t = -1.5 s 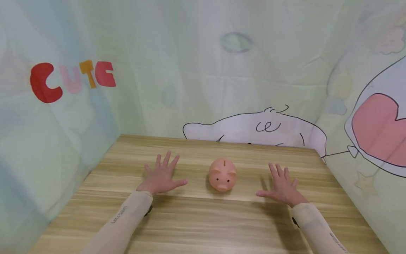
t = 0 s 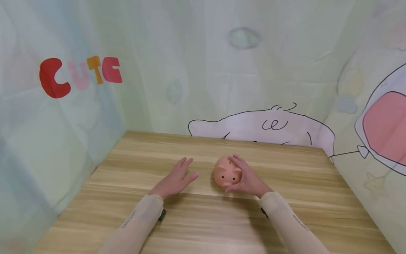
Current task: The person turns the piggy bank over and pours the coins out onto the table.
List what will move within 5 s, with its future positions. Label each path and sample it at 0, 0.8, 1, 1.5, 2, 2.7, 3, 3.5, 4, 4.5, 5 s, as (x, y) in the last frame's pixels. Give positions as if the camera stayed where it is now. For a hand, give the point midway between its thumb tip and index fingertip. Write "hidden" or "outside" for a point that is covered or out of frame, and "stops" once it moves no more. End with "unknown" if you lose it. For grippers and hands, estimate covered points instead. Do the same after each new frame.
pink piggy bank: (227, 173) (235, 165) (235, 164) (234, 164) (231, 167) (230, 167) (230, 167) (231, 168) (232, 168) (233, 170) (236, 172)
black round plug: hidden hidden (223, 170) (222, 164) (220, 166) (219, 167) (219, 166) (220, 167) (219, 167) (198, 168) (177, 186)
left hand: (188, 165) (200, 164) (203, 166) (209, 167) (212, 166) (211, 166) (212, 165) (213, 165) (212, 166) (190, 165) (166, 182)
right hand: (220, 172) (231, 160) (231, 159) (235, 160) (232, 163) (231, 163) (231, 164) (231, 165) (233, 165) stops

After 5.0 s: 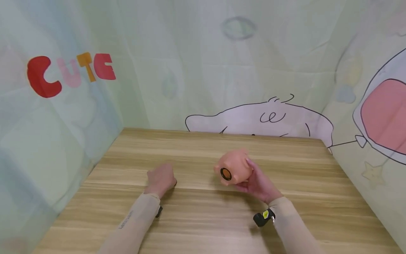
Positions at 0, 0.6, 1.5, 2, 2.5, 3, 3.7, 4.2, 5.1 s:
pink piggy bank: (234, 167) (230, 176) (228, 176) (229, 176) (227, 173) stops
left hand: (164, 179) (204, 167) (213, 169) (213, 172) (213, 164) (214, 170) (214, 172) (214, 171) (213, 166)
right hand: (233, 162) (224, 168) (228, 167) (228, 168) (228, 169) (226, 173) (227, 174) (229, 173) (231, 172)

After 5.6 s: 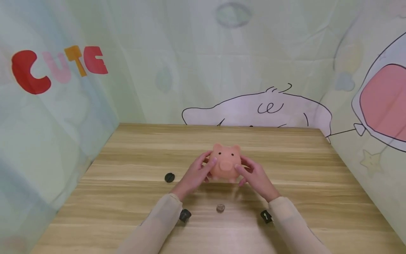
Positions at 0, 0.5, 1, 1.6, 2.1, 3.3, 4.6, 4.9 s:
left hand: (208, 153) (207, 158) (207, 160) (208, 156) (209, 162) (208, 163) (206, 155) (205, 157)

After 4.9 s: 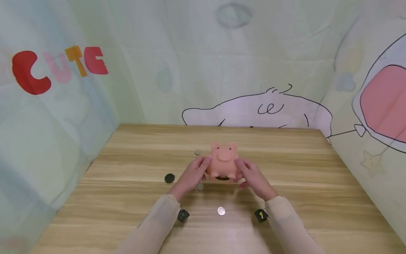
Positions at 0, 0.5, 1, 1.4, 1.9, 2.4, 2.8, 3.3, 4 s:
left hand: (205, 158) (206, 165) (207, 158) (210, 162) (211, 165) stops

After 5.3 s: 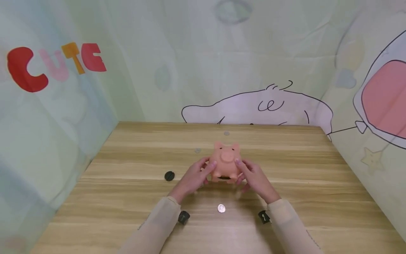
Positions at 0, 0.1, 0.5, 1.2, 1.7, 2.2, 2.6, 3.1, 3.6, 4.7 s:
right hand: (227, 160) (226, 160) (224, 164) (225, 166) (226, 164) (226, 163) (227, 163) (225, 164) (225, 168) (226, 161)

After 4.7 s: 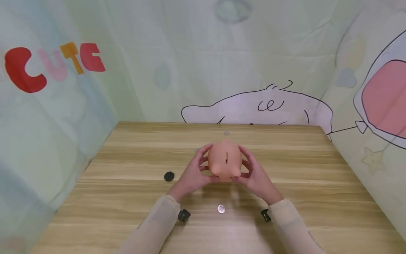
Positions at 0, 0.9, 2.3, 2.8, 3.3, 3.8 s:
pink piggy bank: (225, 161) (225, 162) (226, 171) (227, 163) stops

